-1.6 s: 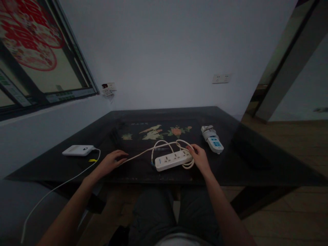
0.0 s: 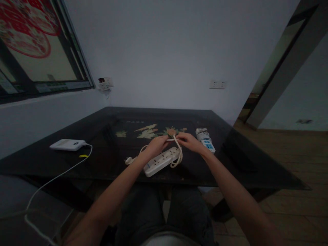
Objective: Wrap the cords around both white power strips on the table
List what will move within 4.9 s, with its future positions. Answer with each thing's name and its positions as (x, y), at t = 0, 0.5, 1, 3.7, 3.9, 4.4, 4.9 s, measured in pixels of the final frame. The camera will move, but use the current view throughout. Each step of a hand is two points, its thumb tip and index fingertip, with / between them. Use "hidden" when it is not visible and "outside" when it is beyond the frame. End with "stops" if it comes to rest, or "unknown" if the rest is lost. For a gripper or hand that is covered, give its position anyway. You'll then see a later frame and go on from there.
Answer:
white power strip with cream cord: (162, 162) (163, 161) (162, 162) (166, 159) (166, 159) (165, 158) (161, 170)
left hand: (168, 143)/(168, 143) (158, 140)/(159, 142) (166, 145)/(168, 139) (166, 167)/(168, 153) (166, 167)/(167, 152) (163, 168)/(166, 151) (155, 173)/(166, 163)
right hand: (177, 141)/(174, 142) (180, 143)/(177, 143) (177, 139)/(174, 141) (253, 128)/(243, 132) (220, 145)/(215, 148) (197, 158)/(200, 166) (210, 133)/(209, 145)

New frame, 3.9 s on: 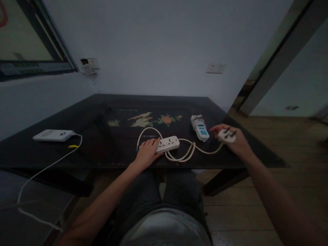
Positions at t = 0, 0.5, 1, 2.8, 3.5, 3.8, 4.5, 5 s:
white power strip with cream cord: (161, 146) (160, 145) (155, 156) (158, 147) (160, 146) (159, 147) (157, 145) (157, 146)
left hand: (161, 153)/(161, 139) (158, 155)/(160, 138) (150, 159)/(160, 149) (172, 128)/(175, 129) (162, 122)/(165, 123) (160, 114)/(162, 116) (157, 113)/(161, 113) (143, 109)/(146, 108)
right hand: (215, 130)/(210, 133) (191, 144)/(194, 151) (205, 117)/(204, 130) (199, 98)/(201, 100) (180, 119)/(181, 118) (170, 126)/(167, 124) (159, 134)/(160, 139) (221, 101)/(215, 115)

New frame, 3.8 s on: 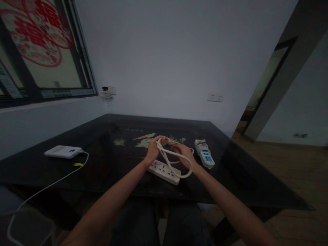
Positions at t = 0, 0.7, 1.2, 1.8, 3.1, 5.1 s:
white power strip with cream cord: (163, 172) (161, 170) (161, 171) (162, 170) (162, 171) (154, 163)
left hand: (166, 138)/(168, 139) (163, 136)/(166, 136) (150, 132)/(153, 131) (152, 140)/(152, 139) (132, 117)/(132, 119) (165, 127)/(161, 131)
right hand: (174, 150)/(171, 147) (165, 159)/(166, 164) (222, 134)/(218, 145) (204, 117)/(205, 123) (188, 87)/(189, 93) (223, 21)/(211, 47)

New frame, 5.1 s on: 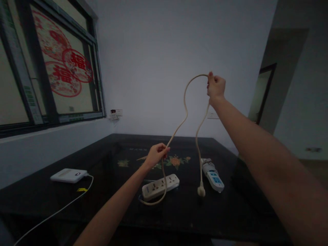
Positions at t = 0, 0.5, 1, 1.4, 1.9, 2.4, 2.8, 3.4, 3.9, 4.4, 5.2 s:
white power strip with cream cord: (161, 187) (160, 186) (160, 188) (160, 189) (160, 186) (159, 185) (146, 190) (155, 208) (162, 205) (165, 207) (162, 212)
left hand: (170, 148)/(167, 152) (173, 164)/(173, 162) (174, 174)/(175, 172) (175, 177)/(176, 174) (143, 195)/(144, 187) (149, 198)/(147, 187) (141, 201)/(132, 187) outside/(126, 207) (148, 240)/(148, 199) (162, 220)/(165, 203) (163, 222)/(164, 207)
right hand: (210, 67)/(204, 81) (194, 104)/(191, 105) (180, 141)/(180, 139) (178, 149)/(177, 145) (172, 207)/(164, 202) (162, 204)/(163, 204) (163, 190)/(163, 191) (177, 195)/(183, 178) (177, 195)/(178, 178) (172, 196)/(172, 179) (175, 192)/(173, 177)

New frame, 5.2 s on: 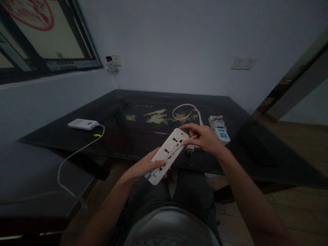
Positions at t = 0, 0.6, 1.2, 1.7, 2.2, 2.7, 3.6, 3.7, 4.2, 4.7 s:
white power strip with cream cord: (167, 156) (168, 157) (168, 161) (194, 160) (203, 158) (183, 142) (147, 122) (148, 121) (148, 124) (181, 158)
left hand: (167, 163)/(169, 152) (170, 164)/(168, 156) (167, 170)/(168, 160) (190, 179)/(186, 169) (197, 176)/(193, 164) (182, 156)/(178, 144) (147, 126)/(146, 125) (146, 126)/(145, 124) (147, 132)/(144, 130) (174, 166)/(171, 157)
right hand: (181, 142)/(180, 130) (180, 145)/(180, 135) (193, 133)/(197, 129) (181, 131)/(191, 134) (176, 139)/(186, 142) (186, 133)/(188, 142) (196, 133)/(193, 136) (203, 136)/(200, 139) (241, 169)/(225, 163) (209, 128)/(210, 133)

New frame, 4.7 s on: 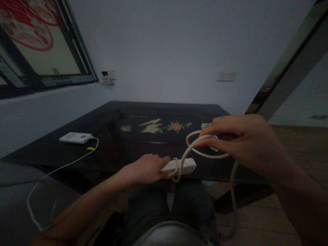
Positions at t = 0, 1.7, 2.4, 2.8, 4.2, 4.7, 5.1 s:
white power strip with cream cord: (175, 167) (177, 164) (154, 152) (158, 148) (194, 213) (179, 172) (154, 142)
left hand: (170, 176)/(166, 167) (170, 188)/(173, 157) (152, 157)/(153, 153) (158, 155)/(156, 148) (171, 208)/(175, 189) (168, 191)/(172, 162) (152, 154)/(155, 145)
right hand: (195, 138)/(197, 142) (192, 163)/(198, 173) (209, 188)/(207, 191) (187, 193)/(191, 205) (182, 179)/(188, 187) unknown

